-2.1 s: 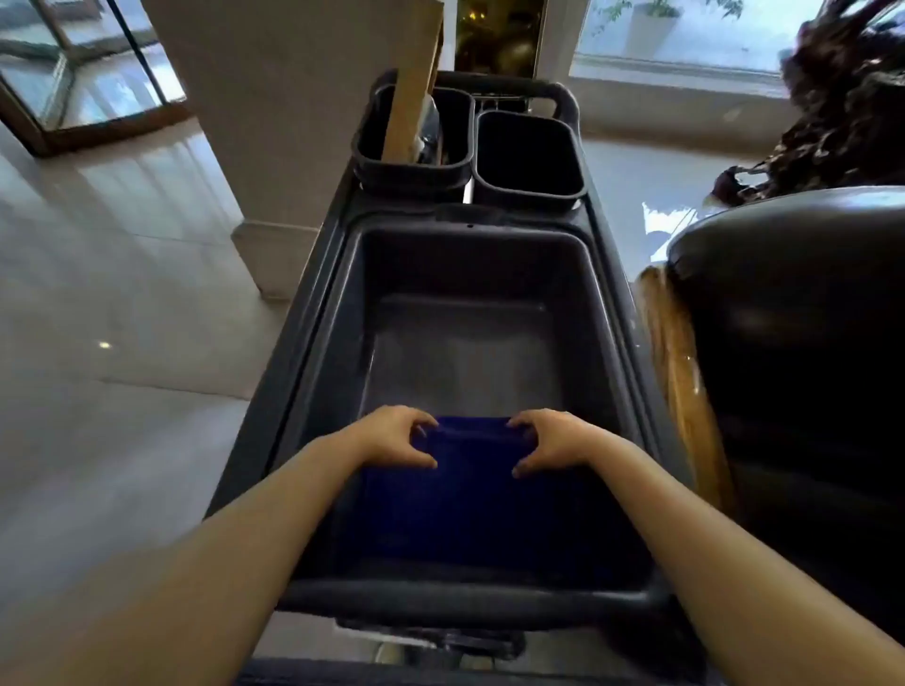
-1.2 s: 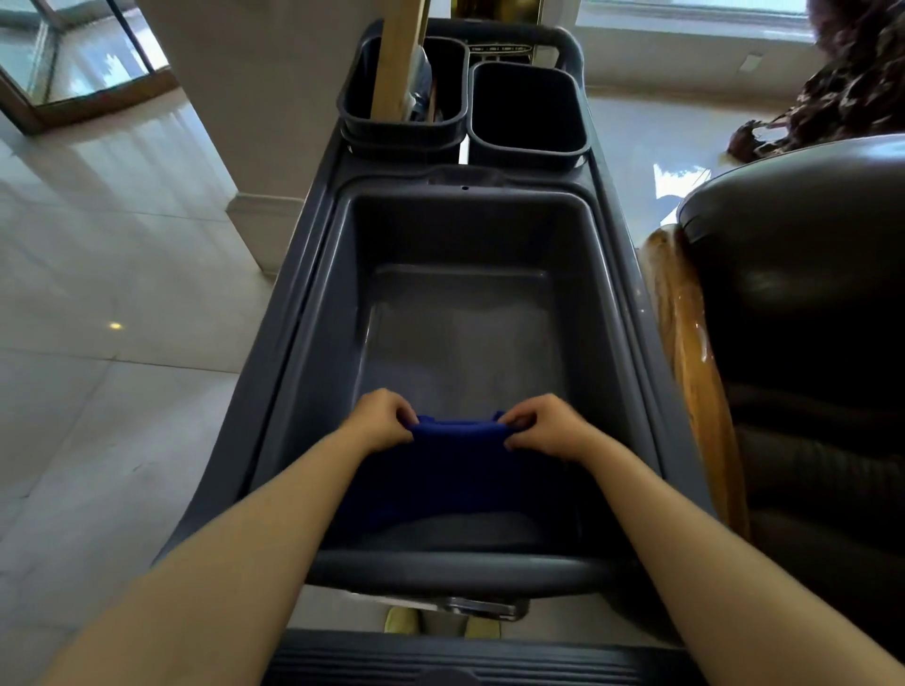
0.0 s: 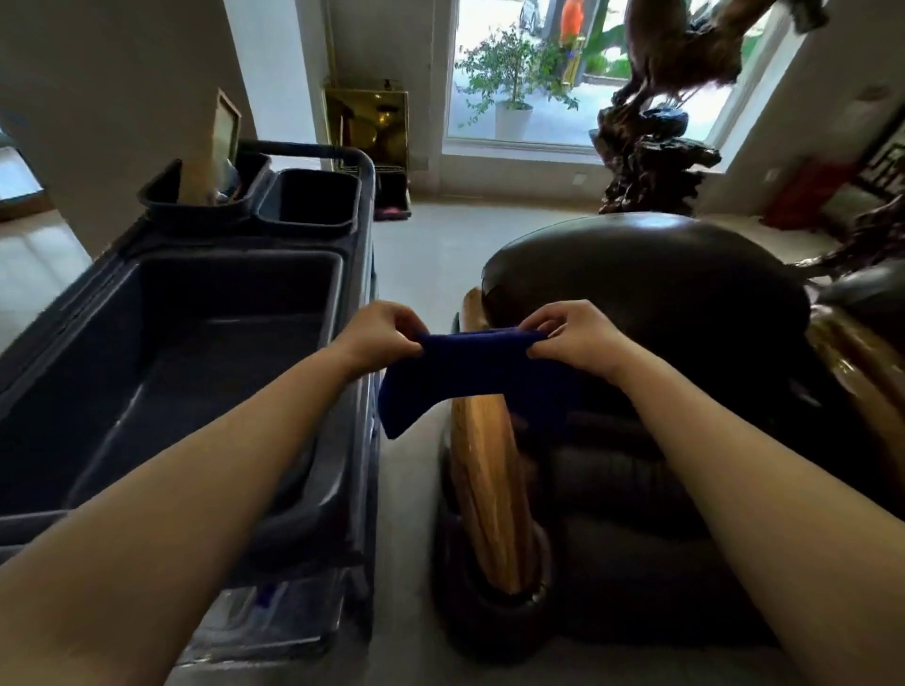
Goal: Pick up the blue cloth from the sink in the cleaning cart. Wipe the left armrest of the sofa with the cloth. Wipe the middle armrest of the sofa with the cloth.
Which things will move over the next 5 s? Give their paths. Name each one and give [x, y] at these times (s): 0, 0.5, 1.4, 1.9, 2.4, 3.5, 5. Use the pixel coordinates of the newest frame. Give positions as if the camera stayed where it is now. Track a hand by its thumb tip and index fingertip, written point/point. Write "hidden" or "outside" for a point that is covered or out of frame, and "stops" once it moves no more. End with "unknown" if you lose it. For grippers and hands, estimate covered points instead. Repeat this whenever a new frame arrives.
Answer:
blue cloth: [475, 365] [515, 432] [493, 419] [485, 376] [484, 365] [484, 354] outside
left hand: [416, 353]/[428, 345] [475, 430]/[481, 421] [487, 416]/[474, 393] [483, 369]/[471, 346] [483, 377]/[482, 348] [474, 354]/[480, 351] outside
right hand: [527, 353]/[516, 331] [548, 428]/[543, 410] [499, 414]/[512, 390] [486, 368]/[499, 346] [485, 369]/[493, 345] [494, 352]/[488, 347] outside

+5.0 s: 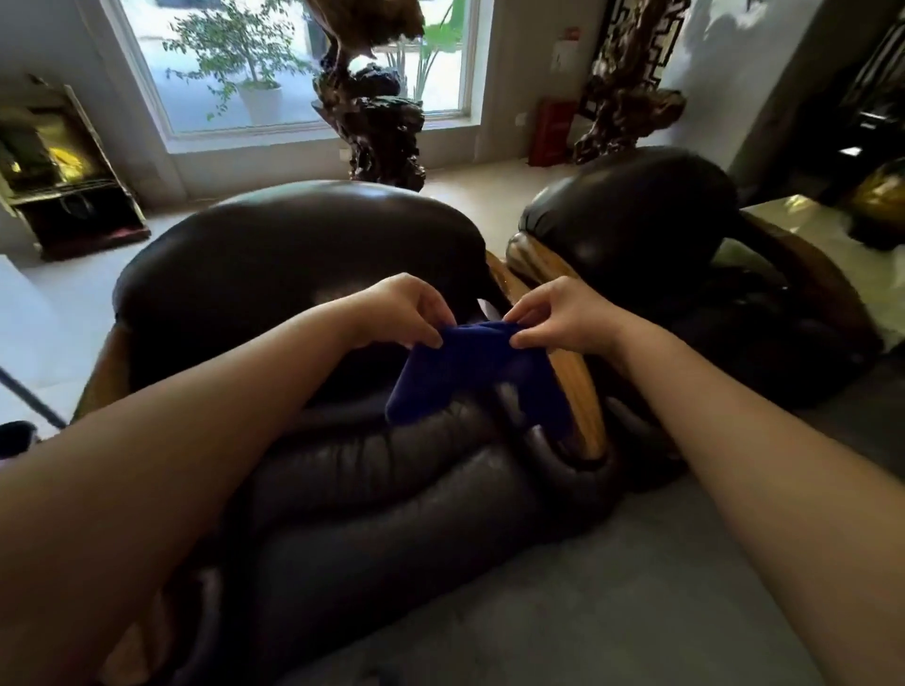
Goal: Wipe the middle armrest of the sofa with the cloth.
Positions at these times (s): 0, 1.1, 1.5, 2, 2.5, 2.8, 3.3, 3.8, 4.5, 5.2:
blue cloth: [478, 359] [590, 304] [566, 336] [555, 339] [533, 307] [526, 299] [513, 289] [511, 284] [586, 276] [626, 288]
left hand: [435, 341]/[452, 331] [566, 306]/[575, 299] [553, 333]/[551, 325] [556, 345]/[539, 333] [535, 314]/[522, 296] [528, 302]/[515, 289] [514, 289]/[501, 274] [508, 287]/[500, 272] [573, 273]/[571, 269] [614, 288]/[617, 281]
right hand: [507, 343]/[498, 329] [595, 297]/[584, 291] [572, 328]/[563, 323] [556, 338]/[554, 317] [536, 312]/[534, 291] [529, 300]/[525, 282] [516, 290]/[509, 271] [515, 284]/[509, 271] [596, 268]/[589, 261] [636, 284]/[625, 279]

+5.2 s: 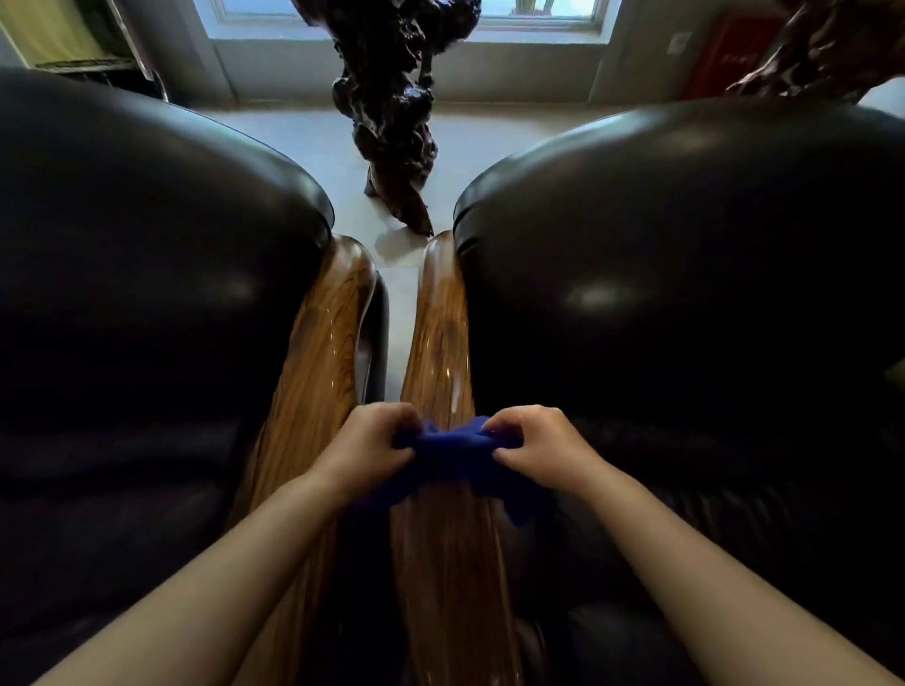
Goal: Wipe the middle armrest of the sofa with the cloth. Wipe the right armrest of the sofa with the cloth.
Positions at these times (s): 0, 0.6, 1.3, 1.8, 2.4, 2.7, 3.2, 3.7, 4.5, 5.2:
blue cloth: [452, 457] [440, 447] [436, 372] [442, 326] [447, 370] [493, 391] outside hidden outside outside
left hand: [416, 448]/[427, 434] [428, 443]/[404, 406] [436, 392]/[429, 346] [441, 335]/[436, 295] [431, 369]/[445, 355] [472, 368]/[485, 355] outside unknown
right hand: [493, 452]/[476, 428] [449, 433]/[477, 392] [446, 384]/[456, 344] [450, 326]/[455, 292] [465, 376]/[461, 359] [518, 387]/[512, 364] unknown

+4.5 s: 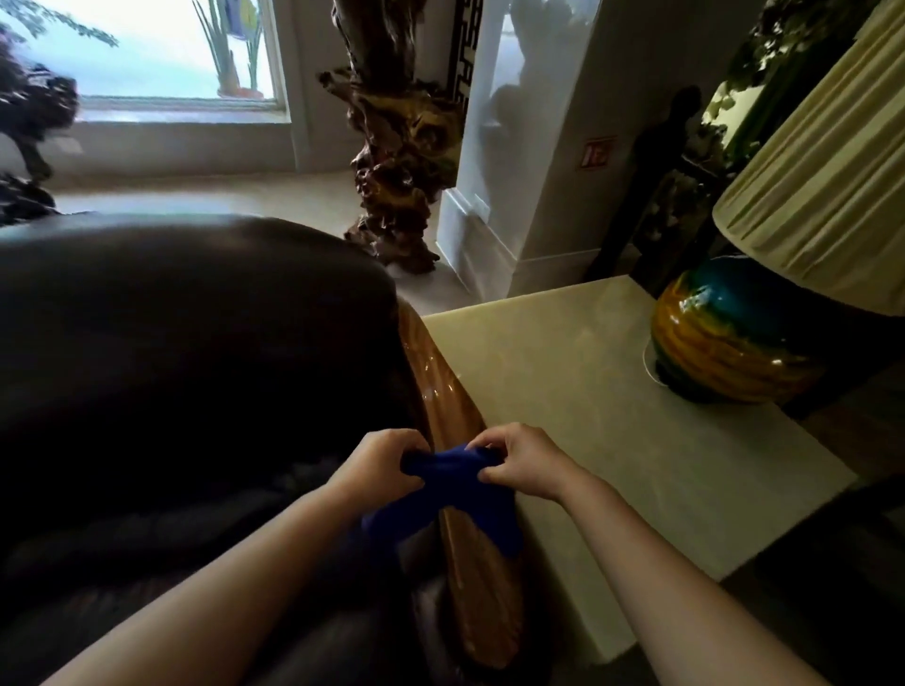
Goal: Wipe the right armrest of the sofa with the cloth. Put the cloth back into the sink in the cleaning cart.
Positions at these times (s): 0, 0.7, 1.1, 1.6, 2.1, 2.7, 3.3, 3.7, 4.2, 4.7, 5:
blue cloth: [450, 482] [468, 432] [457, 436] [448, 412] [447, 403] [429, 372] [431, 370] [442, 413] [263, 473] hidden hidden
left hand: [420, 477]/[431, 454] [452, 436]/[458, 419] [449, 439]/[417, 424] [444, 406]/[423, 384] [448, 408]/[440, 386] [434, 385]/[422, 353] [422, 377]/[420, 357] [426, 405]/[430, 394] [214, 494]/[213, 451] unknown
right hand: [478, 476]/[462, 449] [483, 422]/[467, 408] [464, 431]/[481, 397] [447, 393]/[455, 365] [452, 404]/[445, 381] [438, 377]/[433, 349] [439, 371]/[433, 354] [454, 395]/[441, 391] [283, 436]/[250, 426] unknown

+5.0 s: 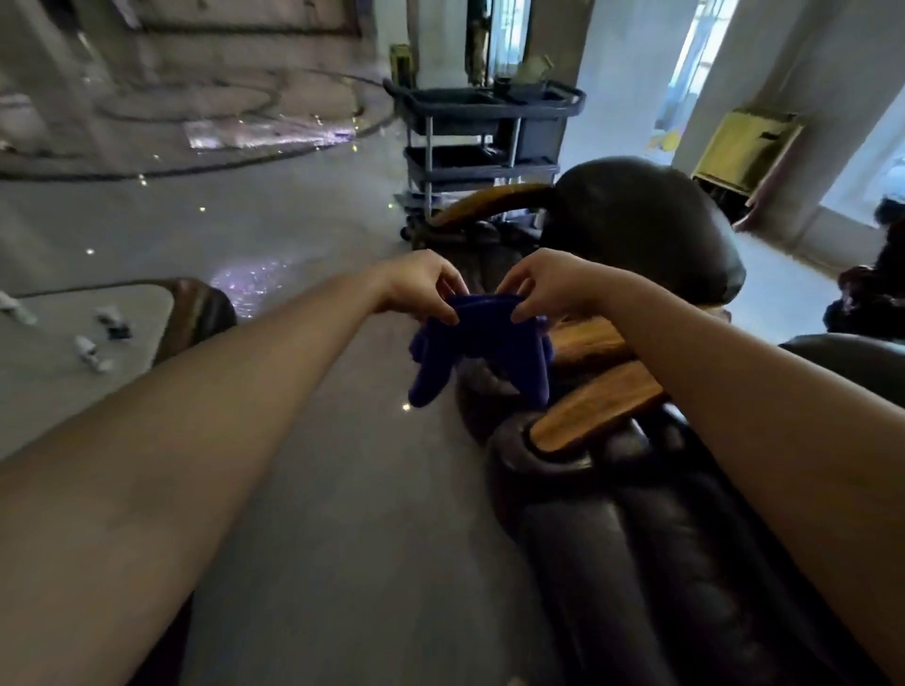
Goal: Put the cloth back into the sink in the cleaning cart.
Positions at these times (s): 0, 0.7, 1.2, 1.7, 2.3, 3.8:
blue cloth: [482, 332] [354, 184] [337, 116] [355, 88] [379, 55] [440, 94]
left hand: [455, 320]/[471, 305] [337, 173]/[345, 166] [322, 106]/[330, 103] [344, 82]/[351, 79] [373, 47]/[379, 46] [438, 89]/[444, 92]
right hand: [515, 318]/[494, 302] [371, 172]/[357, 166] [348, 108]/[341, 103] [363, 82]/[359, 79] [388, 51]/[386, 48] [444, 93]/[447, 94]

